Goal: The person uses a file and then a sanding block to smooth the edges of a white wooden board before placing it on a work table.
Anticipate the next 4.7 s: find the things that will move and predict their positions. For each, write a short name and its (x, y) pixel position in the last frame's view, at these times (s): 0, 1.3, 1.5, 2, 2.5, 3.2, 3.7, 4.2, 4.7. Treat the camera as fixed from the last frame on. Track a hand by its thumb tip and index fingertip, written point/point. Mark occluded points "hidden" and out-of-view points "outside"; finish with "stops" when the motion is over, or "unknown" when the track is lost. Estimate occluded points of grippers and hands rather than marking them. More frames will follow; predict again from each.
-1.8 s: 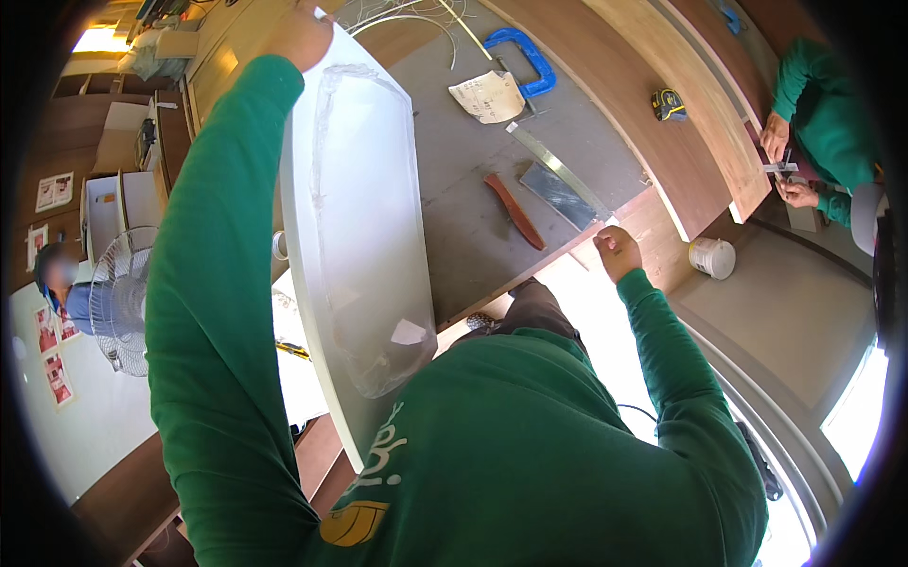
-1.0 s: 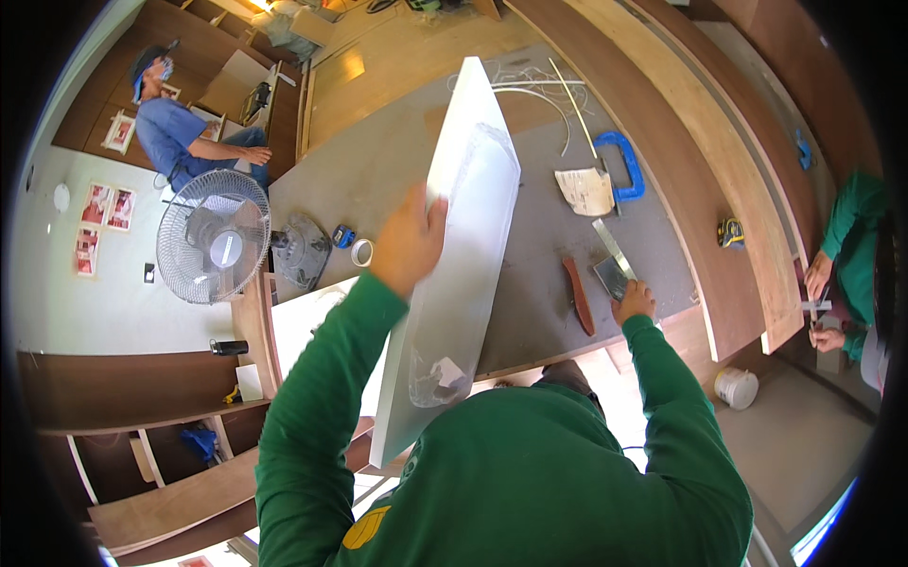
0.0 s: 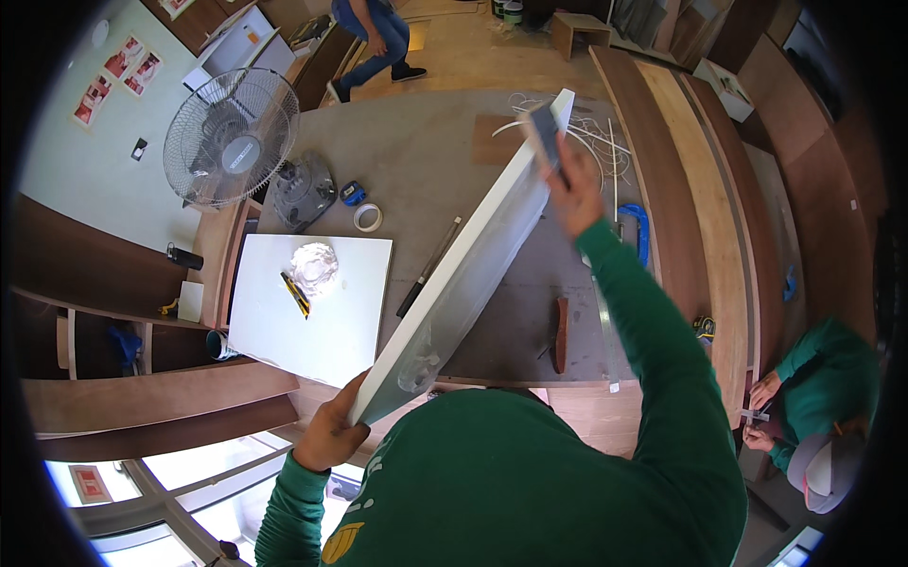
white laminated wooden board: (471, 262) (445, 301) (441, 305) (422, 312) (432, 290) (413, 304) (402, 316) (414, 317) (424, 318)
sanding block: (543, 139) (454, 242) (518, 173) (469, 275) (347, 398) (352, 384) (385, 452) (337, 436) (357, 449)
left hand: (363, 430)/(371, 372) (363, 427)/(375, 369) (362, 418)/(373, 358) (372, 410)/(376, 355) (382, 396)/(386, 347) (382, 395)/(382, 347) (390, 387)/(377, 347) (404, 392)/(386, 350) (407, 398)/(395, 357)
right hand: (539, 178)/(557, 137) (464, 286)/(487, 234) (498, 211)/(532, 172) (471, 294)/(500, 250) (393, 411)/(380, 384) (392, 408)/(387, 377) (416, 469)/(424, 442) (378, 453)/(381, 440) (394, 465)/(397, 450)

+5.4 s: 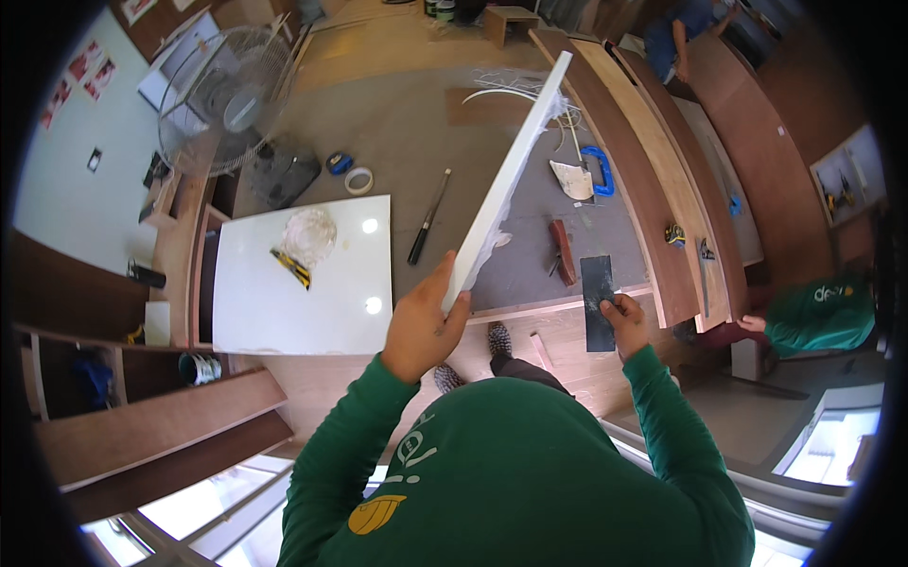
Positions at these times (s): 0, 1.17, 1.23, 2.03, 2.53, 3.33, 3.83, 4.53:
white laminated wooden board: (511, 181) (506, 169) (507, 169) (534, 165) (502, 191) (505, 209) (542, 232) (563, 218)
sanding block: (597, 301) (594, 261) (595, 261) (615, 252) stops
left hand: (464, 295)/(450, 253) (552, 62)/(536, 67) (556, 57)/(539, 64) (548, 115)/(526, 122) (414, 389)/(410, 411) (446, 311)/(454, 317) (463, 324)/(460, 325) (480, 300)/(484, 321)
right hand: (602, 305)/(602, 304) (596, 265)/(601, 270) (597, 266)/(602, 269) (532, 48)/(524, 48) (517, 58)/(516, 61) (546, 127)/(551, 130) (573, 262)/(576, 231) (616, 243)/(607, 213)

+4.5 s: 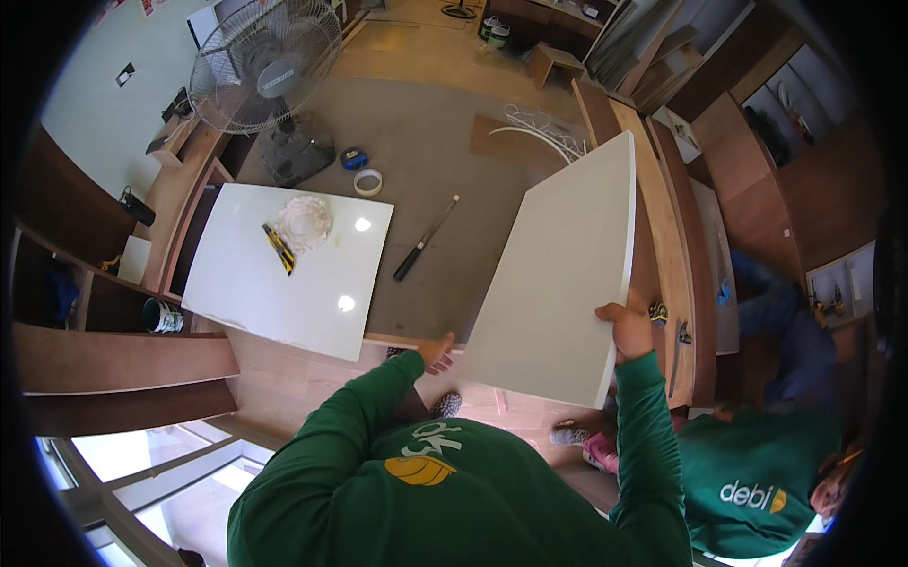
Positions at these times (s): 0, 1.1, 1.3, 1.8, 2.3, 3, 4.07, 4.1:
white laminated wooden board: (556, 276) (460, 121) (445, 121) (441, 125) (442, 149) (452, 155) (439, 142) (438, 141)
black-handled metal file: (427, 238) (427, 238) (427, 238) (427, 238) (422, 241) (419, 256) stops
left hand: (452, 332)/(451, 353) (406, 180)/(397, 203) (391, 164)/(380, 185) (359, 138)/(381, 156) (419, 270)/(406, 259) (421, 236)/(414, 239) (399, 199)/(403, 205) (398, 199)/(404, 204)
right hand: (602, 313)/(600, 282) (551, 154)/(555, 164) (531, 148)/(534, 159) (528, 159)/(526, 168) (514, 173)/(509, 184) (523, 183)/(523, 196) (506, 188)/(507, 198) (506, 188)/(507, 198)

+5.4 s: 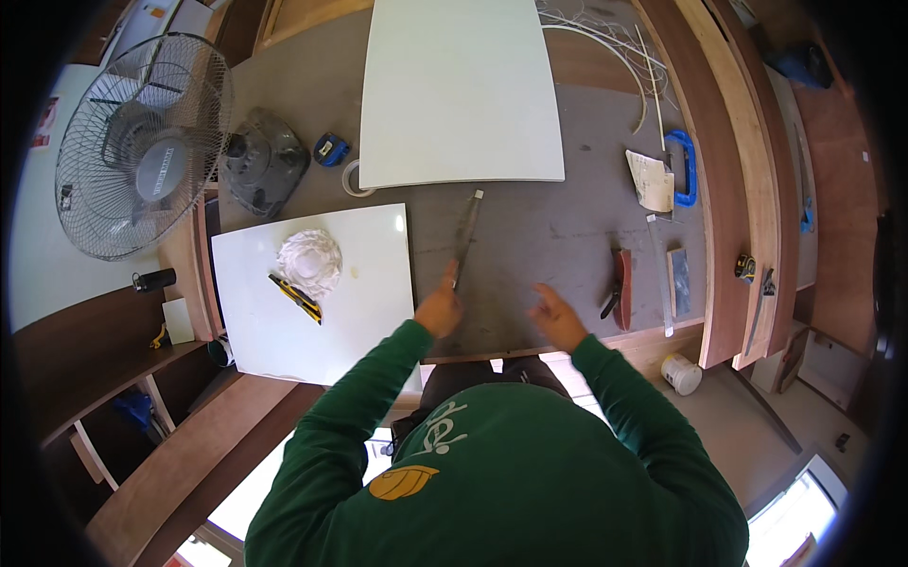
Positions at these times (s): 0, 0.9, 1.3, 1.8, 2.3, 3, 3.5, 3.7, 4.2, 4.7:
white laminated wooden board: (458, 85) (438, 79) (437, 63) (399, 25) (454, 346) (592, 212) (600, 85) (598, 61) (586, 40) (587, 33)
black-handled metal file: (464, 248) (464, 248) (464, 248) (464, 248) (464, 248) (464, 248) (464, 248) (464, 248) (451, 257) (380, 136)
left hand: (466, 301)/(455, 266) (410, 172)/(420, 182) (379, 144)/(397, 145) (287, 82)/(299, 72) (206, 283)/(247, 242) (213, 183)/(332, 137) (468, 284)/(445, 265) (471, 299)/(452, 284) (456, 282)/(443, 284) (402, 148)/(395, 157)
right hand: (524, 311)/(526, 290) (552, 138)/(571, 139) (547, 104)/(548, 115) (568, 27)/(540, 26) (757, 317)/(723, 277) (781, 347)/(767, 290) (855, 220)/(842, 173) (860, 206)/(846, 166) (861, 173)/(842, 143) (861, 194)/(850, 160)

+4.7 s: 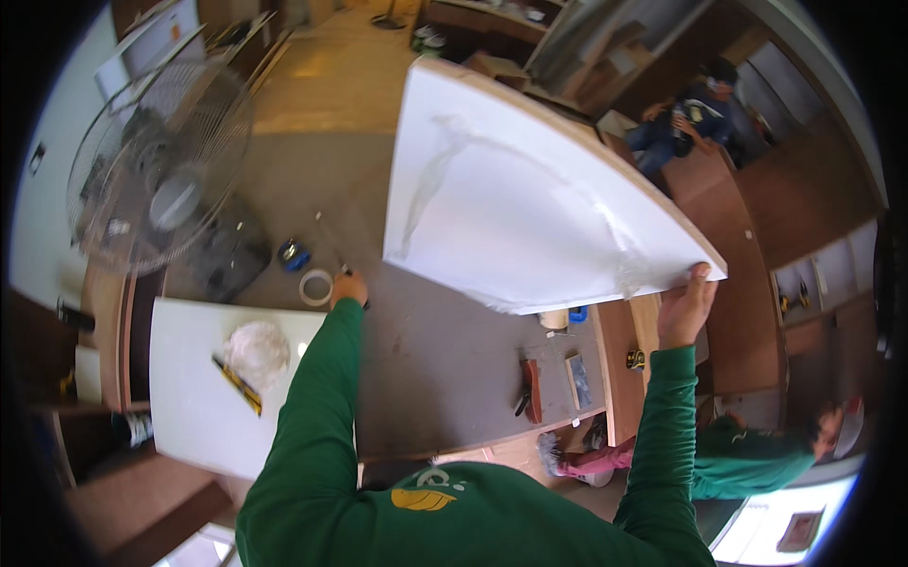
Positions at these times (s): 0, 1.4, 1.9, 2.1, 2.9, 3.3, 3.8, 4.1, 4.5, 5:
white laminated wooden board: (532, 206) (582, 421) (562, 412) (556, 411) (540, 359) (516, 343) (518, 326) (530, 344) (531, 376) (565, 442)
sanding block: (577, 381) (577, 381) (577, 381) (577, 381) (577, 381) (577, 381) (570, 373) (581, 375) (603, 418) (582, 442)
left hand: (357, 270)/(347, 277) (428, 562)/(392, 452) (445, 543)/(406, 469) (383, 554)/(379, 493) (348, 527)/(316, 464) outside/(305, 503) outside/(282, 511) (341, 561)/(297, 490) outside/(293, 483) (353, 526)/(377, 464)
right hand: (706, 267)/(699, 251) (709, 255)/(696, 241) (740, 424)/(741, 405) outside (726, 445)/(728, 428) (588, 386)/(588, 381) (561, 387)/(571, 378) (567, 389)/(576, 382) (612, 411)/(591, 409) (587, 426)/(570, 434)

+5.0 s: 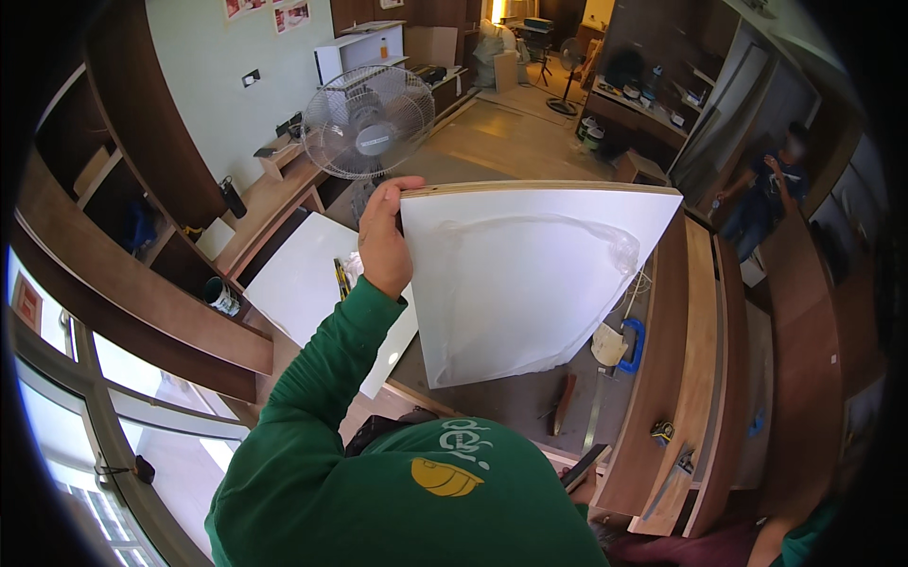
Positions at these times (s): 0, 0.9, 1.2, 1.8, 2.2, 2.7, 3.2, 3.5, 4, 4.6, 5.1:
white laminated wooden board: (522, 276) (498, 268) (471, 248) (498, 202) (493, 195) (499, 197) (500, 198) (497, 220) (515, 185) (485, 253) (465, 269)
sanding block: (585, 469) (570, 388) (441, 269) (343, 165) (345, 160) (348, 162) (330, 166) (346, 139) (294, 144) (349, 132) (372, 141)
left hand: (388, 191)/(416, 183) (440, 249)/(469, 185) (446, 255)/(483, 186) (462, 251)/(492, 192) (457, 245)/(489, 185) (456, 255)/(491, 191) (458, 260)/(492, 193) (462, 263)/(495, 201) (459, 258)/(486, 193) (461, 267)/(501, 211) (461, 263)/(498, 205)
right hand: (598, 464)/(578, 465) (591, 403)/(631, 375) (521, 358)/(579, 313) (450, 300)/(452, 234) (448, 291)/(452, 226) (450, 299)/(453, 233) (435, 311)/(435, 242) (456, 256)/(457, 192) (410, 263)/(423, 209) (451, 227)/(473, 184) (457, 242)/(491, 197)

